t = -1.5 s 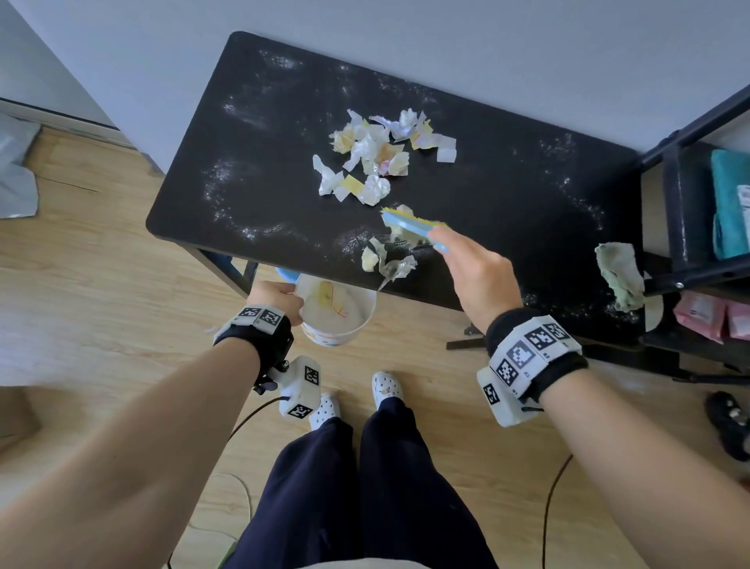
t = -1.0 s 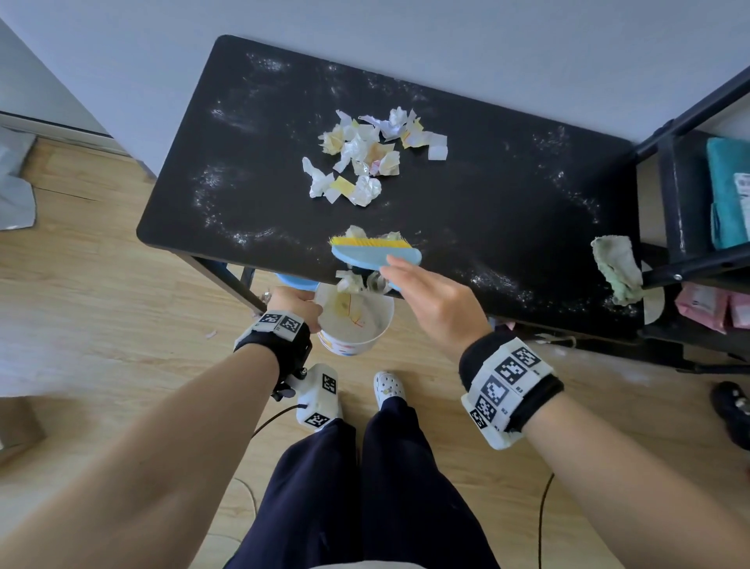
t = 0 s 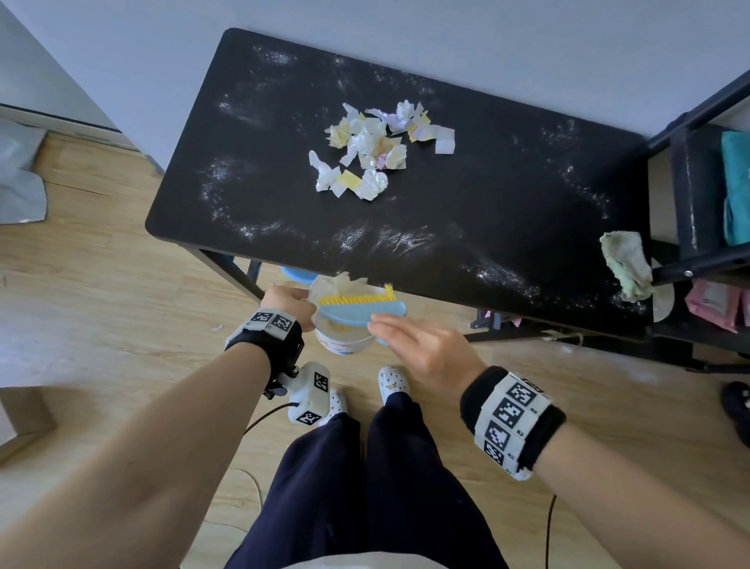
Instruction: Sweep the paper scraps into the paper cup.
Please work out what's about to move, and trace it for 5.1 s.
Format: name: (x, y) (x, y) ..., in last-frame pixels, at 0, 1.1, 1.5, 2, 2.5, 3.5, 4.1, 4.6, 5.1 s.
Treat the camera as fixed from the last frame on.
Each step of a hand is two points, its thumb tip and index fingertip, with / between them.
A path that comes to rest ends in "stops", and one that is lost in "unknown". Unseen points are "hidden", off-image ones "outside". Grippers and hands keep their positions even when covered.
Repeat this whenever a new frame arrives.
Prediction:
small blue brush with yellow bristles: (361, 309) (426, 129) (449, 87) (389, 141) (361, 98) (409, 141) (377, 185) (354, 287) (345, 249)
white paper cup with cartoon print: (346, 321) (336, 310) (342, 308) (338, 307) (331, 302) (327, 300) (329, 307) (330, 321) (332, 317)
pile of white and yellow paper scraps: (373, 147) (373, 147) (373, 147) (352, 160) (346, 168) (349, 194) (338, 208) stops
left hand: (317, 312)/(322, 305) (296, 308)/(304, 294) (303, 305)/(303, 294) (298, 304)/(297, 294) (287, 295)/(290, 284) (286, 295)/(288, 285) (288, 304)/(293, 293) (297, 317)/(307, 305) (291, 314)/(304, 306)
right hand: (395, 335)/(375, 324) (456, 151)/(447, 131) (474, 95)/(463, 87) (417, 155)/(402, 141) (395, 121)/(380, 100) (437, 158)/(428, 143) (413, 207)/(402, 188) (380, 322)/(358, 311) (374, 281)/(354, 267)

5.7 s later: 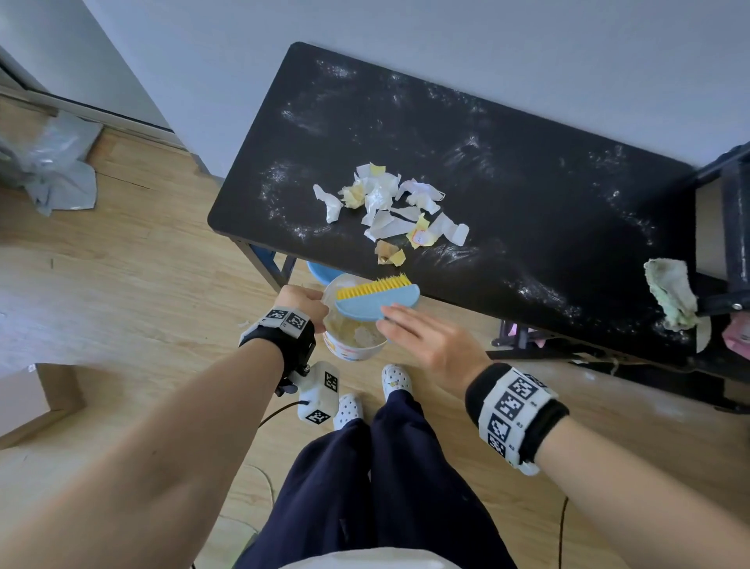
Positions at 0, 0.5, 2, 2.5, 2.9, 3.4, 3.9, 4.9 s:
small blue brush with yellow bristles: (376, 298) (389, 240) (406, 285) (384, 239) (404, 220) (377, 199) (318, 168) (402, 226)
white paper cup with cartoon print: (355, 324) (352, 312) (365, 317) (364, 316) (356, 313) (344, 310) (336, 308) (372, 310)
pile of white and yellow paper scraps: (389, 210) (384, 208) (379, 204) (377, 194) (360, 198) (337, 199) (373, 210) (393, 203)
left hand: (323, 313)/(332, 304) (315, 314)/(328, 304) (334, 309)/(343, 298) (328, 315)/(334, 303) (318, 314)/(321, 301) (306, 312)/(312, 297) (299, 309)/(305, 295) (334, 302)/(339, 292)
right hand: (410, 333)/(383, 325) (415, 258)/(410, 245) (416, 321)/(401, 306) (398, 270)/(383, 256) (438, 202)/(434, 202) (411, 171)/(406, 180) (351, 136)/(346, 138) (435, 243)/(423, 226)

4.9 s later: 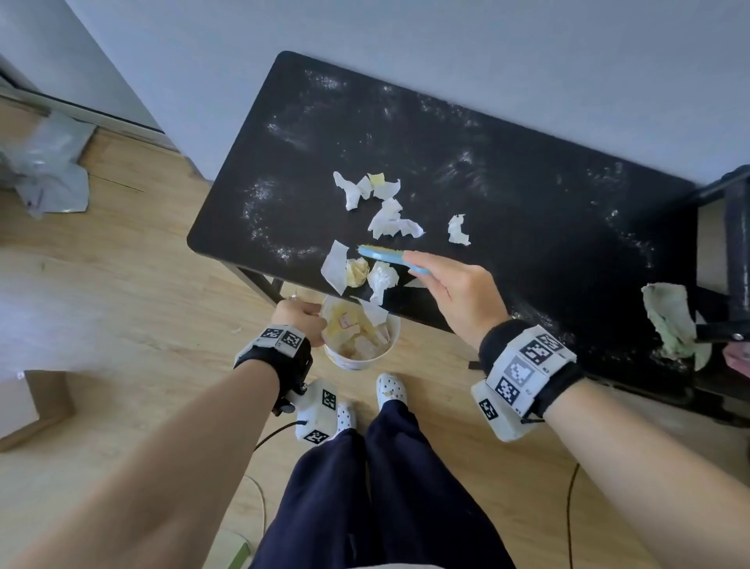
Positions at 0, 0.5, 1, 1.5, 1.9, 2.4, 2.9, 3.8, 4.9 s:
small blue brush with yellow bristles: (387, 255) (471, 225) (407, 286) (432, 288) (396, 285) (349, 302) (382, 218) (370, 184) (318, 301)
white paper cup with cartoon print: (360, 332) (364, 338) (350, 337) (373, 345) (355, 340) (336, 336) (339, 332) (336, 326) (300, 329)
pile of white and yellow paper scraps: (376, 232) (383, 236) (367, 238) (371, 245) (367, 218) (367, 218) (369, 209) (353, 190) (300, 329)
left hand: (320, 325)/(326, 313) (323, 330)/(333, 319) (311, 333)/(323, 320) (334, 340)/(349, 328) (314, 338)/(328, 326) (298, 337)/(312, 327) (299, 329)/(308, 315) (296, 321)/(302, 306) (265, 327)/(277, 314)
right hand: (421, 274)/(408, 255) (488, 237)/(484, 221) (414, 318)/(406, 296) (451, 311)/(446, 293) (416, 312)/(407, 293) (368, 326)/(350, 314) (408, 235)/(397, 217) (396, 199)/(388, 182) (349, 328)/(323, 317)

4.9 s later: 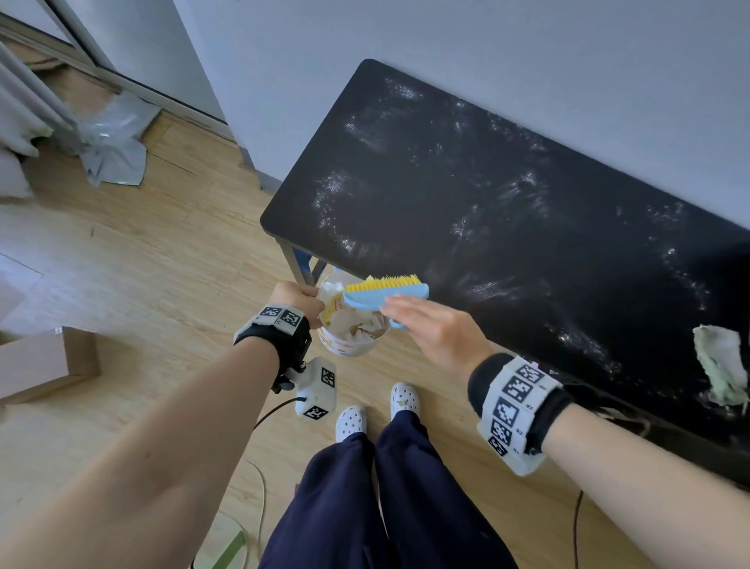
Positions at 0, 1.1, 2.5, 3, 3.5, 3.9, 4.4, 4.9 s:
small blue brush with yellow bristles: (384, 292) (348, 268) (582, 327) (556, 386) (704, 380) (554, 416) (547, 418) (570, 336)
white paper cup with cartoon print: (352, 319) (335, 310) (446, 371) (483, 392) (494, 383) (495, 388) (455, 412) (444, 358)
pile of white and yellow paper scraps: (353, 319) (333, 310) (452, 374) (491, 396) (502, 383) (508, 374) (461, 417) (453, 359)
left hand: (319, 312)/(332, 302) (296, 309)/(306, 294) (419, 360)/(434, 349) (472, 373)/(476, 364) (475, 364)/(475, 350) (472, 368)/(485, 363) (434, 382)/(439, 372) (407, 317)/(429, 310)
right hand: (410, 323)/(388, 308) (374, 301)/(352, 285) (580, 369)/(580, 341) (536, 443)/(541, 411) (700, 406)/(698, 390) (538, 466)/(543, 432) (578, 407)/(566, 405) (660, 295)/(665, 310)

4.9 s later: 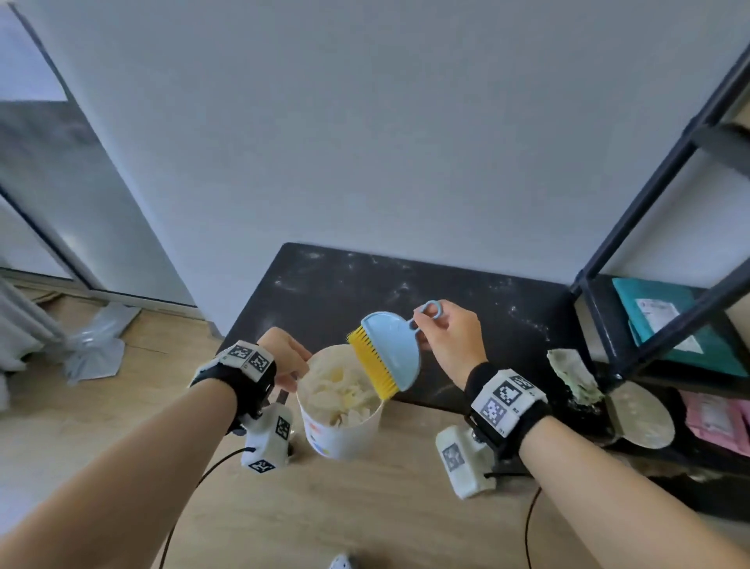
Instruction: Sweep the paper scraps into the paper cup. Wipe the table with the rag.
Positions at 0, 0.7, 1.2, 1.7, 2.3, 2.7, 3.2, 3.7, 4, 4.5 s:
small blue brush with yellow bristles: (388, 352) (472, 330) (504, 328) (513, 327) (501, 327) (497, 321) stops
white paper cup with cartoon print: (340, 401) (383, 322) (452, 286) (516, 285) (542, 288) stops
pale green rag: (574, 375) (574, 375) (574, 375) (574, 375) (574, 375) (574, 375) (574, 375) (567, 374) (558, 375) (514, 349)
pile of white and yellow paper scraps: (340, 395) (384, 311) (462, 270) (528, 267) (552, 269) stops
left hand: (304, 375)/(318, 367) (352, 299)/(366, 290) (430, 259)/(442, 252) (504, 253)/(508, 249) (532, 256)/(535, 252) (527, 269)/(522, 274) (506, 324)/(492, 333) (509, 364)/(514, 357) (508, 369)/(521, 360) (469, 356)/(476, 342)
right hand: (418, 316)/(415, 321) (513, 312)/(509, 312) (534, 315)/(533, 316) (536, 326)/(539, 324) (518, 323)/(522, 326) (527, 326)/(532, 327) (535, 351)/(537, 345) (564, 378)/(569, 363) (567, 379)/(568, 357) (537, 349)/(530, 339)

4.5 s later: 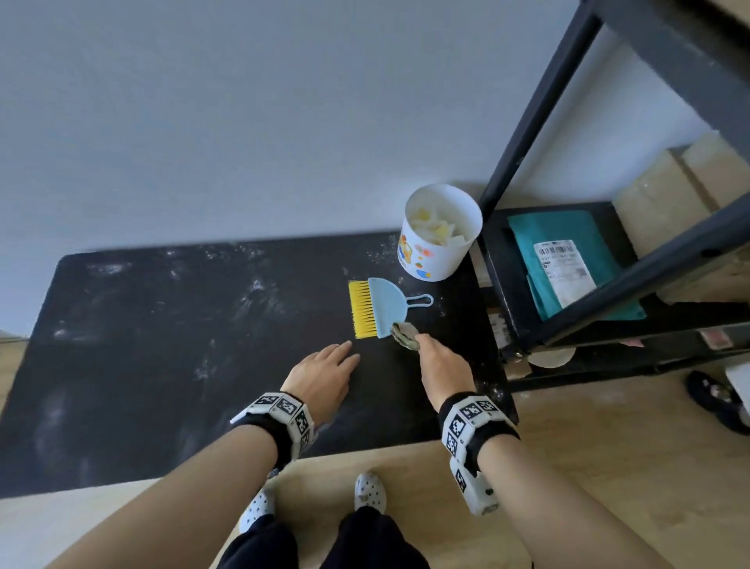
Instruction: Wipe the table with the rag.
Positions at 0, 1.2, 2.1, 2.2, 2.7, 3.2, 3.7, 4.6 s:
pale green rag: (407, 336) (151, 275) (168, 267) (162, 271) (158, 263) (185, 273) (182, 290) (205, 311)
left hand: (344, 385)/(353, 357) (33, 328)/(52, 312) (6, 356)/(24, 335) (10, 355)/(27, 335) (14, 357)/(32, 336) (19, 364)/(37, 344) outside/(15, 362) outside
right hand: (425, 353)/(417, 337) (122, 292)/(123, 274) (151, 279)/(127, 251) (134, 287)/(113, 259) (143, 272)/(118, 248) (159, 291)/(139, 258) (164, 305)/(139, 279) (153, 337)/(165, 305)

